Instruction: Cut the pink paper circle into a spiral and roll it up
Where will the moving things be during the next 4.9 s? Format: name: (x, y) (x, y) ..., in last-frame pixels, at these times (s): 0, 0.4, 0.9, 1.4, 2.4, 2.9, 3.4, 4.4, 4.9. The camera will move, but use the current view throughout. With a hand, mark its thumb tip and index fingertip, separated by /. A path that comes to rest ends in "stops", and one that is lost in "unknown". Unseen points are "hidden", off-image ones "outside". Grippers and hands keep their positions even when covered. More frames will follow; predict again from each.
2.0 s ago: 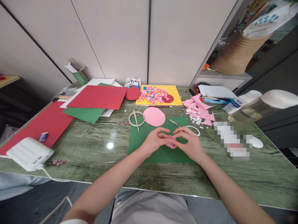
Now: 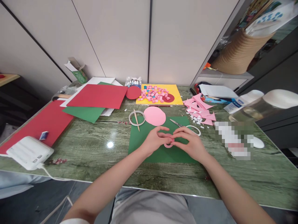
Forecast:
pink paper spiral: (169, 142) (168, 144) (169, 142) (170, 144) (170, 141) (168, 140) (169, 140) (167, 135) (166, 135)

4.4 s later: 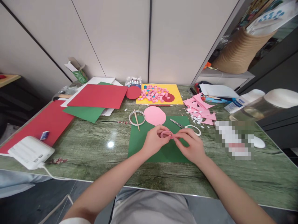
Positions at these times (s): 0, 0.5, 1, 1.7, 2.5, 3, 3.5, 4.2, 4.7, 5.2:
pink paper spiral: (167, 134) (166, 135) (167, 136) (167, 134) (167, 135) (167, 142) (170, 143) stops
left hand: (173, 137)/(170, 133) (169, 139)/(171, 134) (167, 139)/(171, 134) (170, 137)/(170, 132) (173, 139)/(171, 134) (173, 138)/(168, 131) (174, 138)/(171, 133) (174, 142)/(171, 134) stops
right hand: (176, 138)/(173, 137) (174, 139)/(171, 138) (173, 139)/(171, 139) (176, 137)/(174, 137) (175, 137)/(175, 139) (173, 140)/(169, 137) stops

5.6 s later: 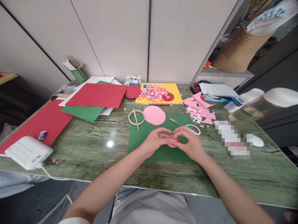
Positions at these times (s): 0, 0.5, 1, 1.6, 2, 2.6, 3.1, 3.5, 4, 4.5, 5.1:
right hand: (172, 140)/(174, 139) (173, 141)/(169, 139) (171, 142)/(175, 142) (173, 142)/(169, 140) (172, 141)/(170, 140) (173, 140)/(171, 139) (172, 139)/(172, 138) (172, 141)/(168, 138) (172, 138)/(172, 137) (171, 145)/(168, 142) (171, 142)/(172, 140)

